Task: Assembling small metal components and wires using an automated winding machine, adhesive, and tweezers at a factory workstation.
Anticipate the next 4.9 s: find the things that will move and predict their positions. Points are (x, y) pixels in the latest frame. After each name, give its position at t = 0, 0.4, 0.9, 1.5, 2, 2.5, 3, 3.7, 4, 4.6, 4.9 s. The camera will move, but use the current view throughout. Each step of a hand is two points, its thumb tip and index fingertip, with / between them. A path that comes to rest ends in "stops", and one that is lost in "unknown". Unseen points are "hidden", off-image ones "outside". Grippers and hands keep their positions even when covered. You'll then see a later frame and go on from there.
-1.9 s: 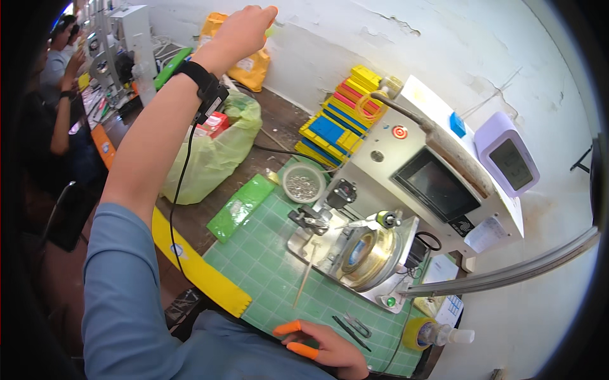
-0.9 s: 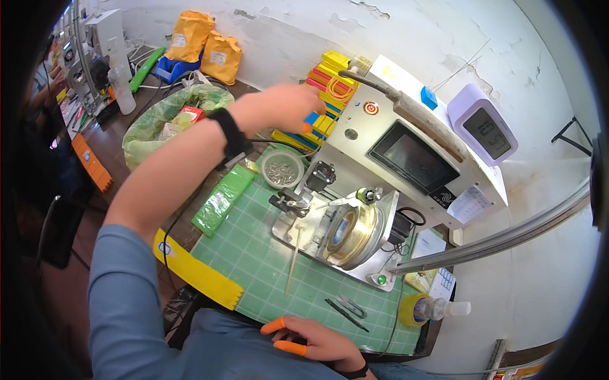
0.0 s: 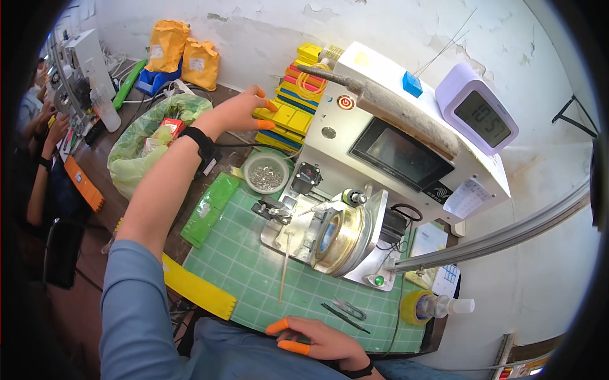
left hand: (268, 124)/(272, 109) (282, 136)/(289, 111) (260, 135)/(265, 115) (231, 113)/(237, 102) outside/(206, 378) (107, 365)/(114, 361) (103, 353)/(107, 346) (121, 312)/(122, 291) (184, 352)/(201, 333) (247, 379)/(267, 344) outside/(275, 363)
right hand: (284, 345)/(270, 330) (282, 346)/(268, 330) (274, 338)/(266, 324) (279, 357)/(275, 344) outside/(279, 372) outside (136, 370)/(128, 325) (208, 350)/(192, 315) (195, 348)/(188, 330) (254, 336)/(232, 317) (249, 348)/(229, 326)

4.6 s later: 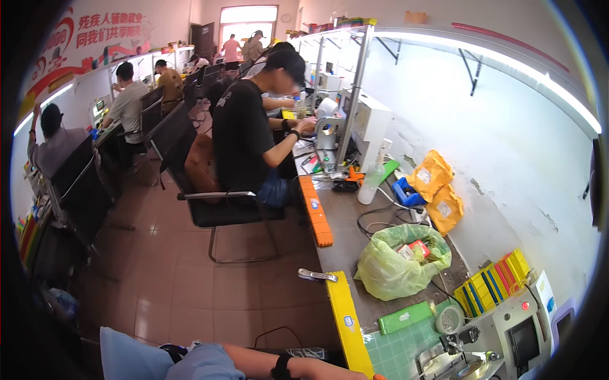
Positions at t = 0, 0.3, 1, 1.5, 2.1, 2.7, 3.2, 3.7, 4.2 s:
left hand: outside outside outside outside (454, 306)/(457, 303) (444, 312)/(446, 310) (441, 319)/(447, 315) (445, 318)/(449, 313) (439, 322)/(442, 321)

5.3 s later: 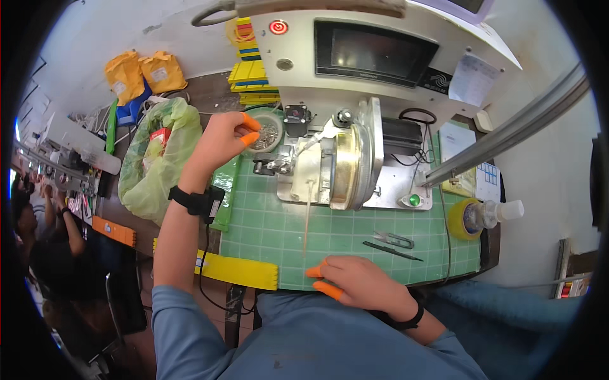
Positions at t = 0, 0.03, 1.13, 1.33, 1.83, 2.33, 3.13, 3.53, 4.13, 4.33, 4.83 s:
small metal hook: hidden hidden hidden hidden (291, 243) (285, 244) (293, 167) (293, 165) (291, 171) stops
left hand: (250, 136)/(252, 129) (250, 137)/(252, 129) (272, 243)/(279, 241) (281, 262)/(286, 257) (278, 256)/(280, 232) (271, 239)/(268, 230) (279, 166)/(277, 160) (280, 166)/(278, 161) (274, 191)/(276, 181) (276, 196)/(280, 178) (273, 200)/(282, 180)
right hand: (318, 288)/(315, 277) (318, 289)/(315, 278) (311, 278)/(307, 260) (296, 270)/(299, 255) (298, 252)/(296, 235) (291, 250)/(298, 240) (303, 172)/(296, 165) (292, 175)/(298, 169) (294, 174)/(298, 168) (293, 175)/(296, 169) (307, 176)/(300, 169)

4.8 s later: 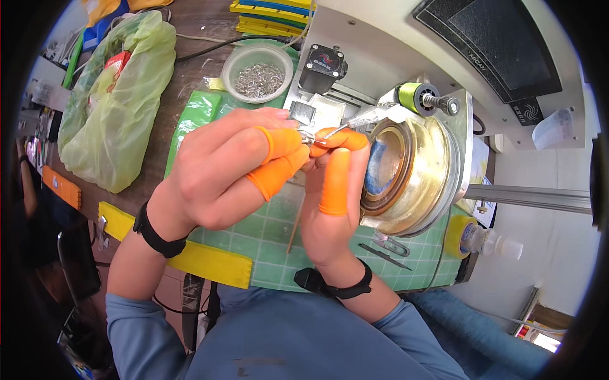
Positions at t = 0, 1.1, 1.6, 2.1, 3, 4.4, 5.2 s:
left hand: (272, 175)/(297, 151) (229, 193)/(241, 159) (303, 270)/(323, 255) (296, 286)/(313, 279) (357, 354)/(401, 309) (341, 182)/(359, 156) (232, 141)/(236, 125)
right hand: (336, 153)/(325, 138) (363, 325)/(370, 306) unknown

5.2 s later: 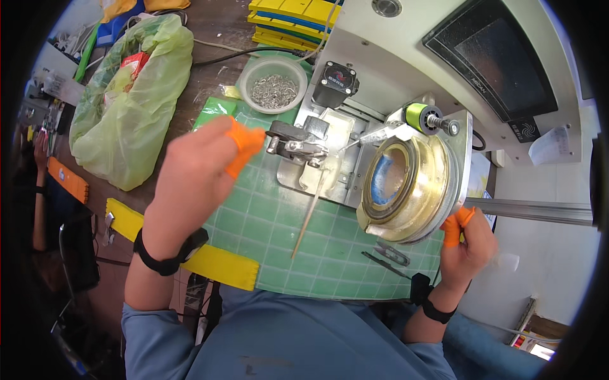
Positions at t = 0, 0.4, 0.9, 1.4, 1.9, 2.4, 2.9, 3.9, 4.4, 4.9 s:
green thread spool: (422, 117) (422, 117) (422, 117) (422, 117) (422, 117) (423, 115) (437, 120) (425, 117) stops
left hand: (249, 150)/(254, 135) (229, 136)/(233, 121) (228, 132)/(230, 122) (270, 138)/(277, 109) (285, 142)/(286, 125) (391, 107)/(401, 87) (436, 125)/(435, 113) (331, 191)/(335, 178) (325, 213)/(326, 176) (308, 188)/(321, 171)
right hand: (444, 211)/(454, 201) (475, 220)/(485, 211) (455, 224)/(462, 223) (466, 319)/(460, 290) (329, 158)/(339, 138) (347, 150)/(346, 140) (331, 165)/(340, 147) (351, 158)/(359, 128) (344, 150)/(348, 138) (326, 181)/(327, 166)

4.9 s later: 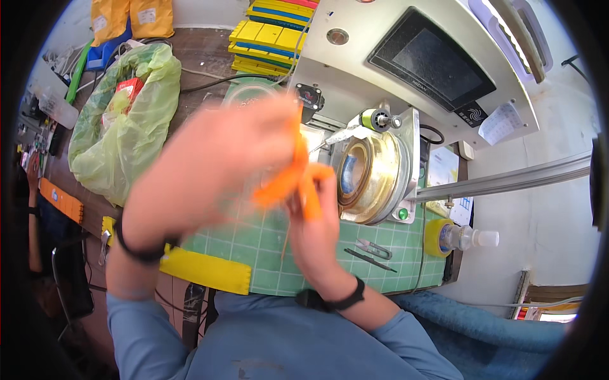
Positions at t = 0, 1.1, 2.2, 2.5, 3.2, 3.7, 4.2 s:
thin wooden glue stick: (285, 242) (313, 222) (299, 229) stops
left hand: (282, 188)/(291, 171) (273, 249)/(275, 242) (280, 247)/(282, 240) (279, 254)/(278, 250) (270, 131)/(268, 125) (249, 130)/(254, 129) (221, 131)/(226, 124)
right hand: (298, 184)/(298, 173) (311, 259)/(313, 225) (388, 233)/(405, 205) (422, 233)/(429, 209) (430, 245)/(430, 242) (424, 250)/(421, 249) (419, 250)/(417, 249)

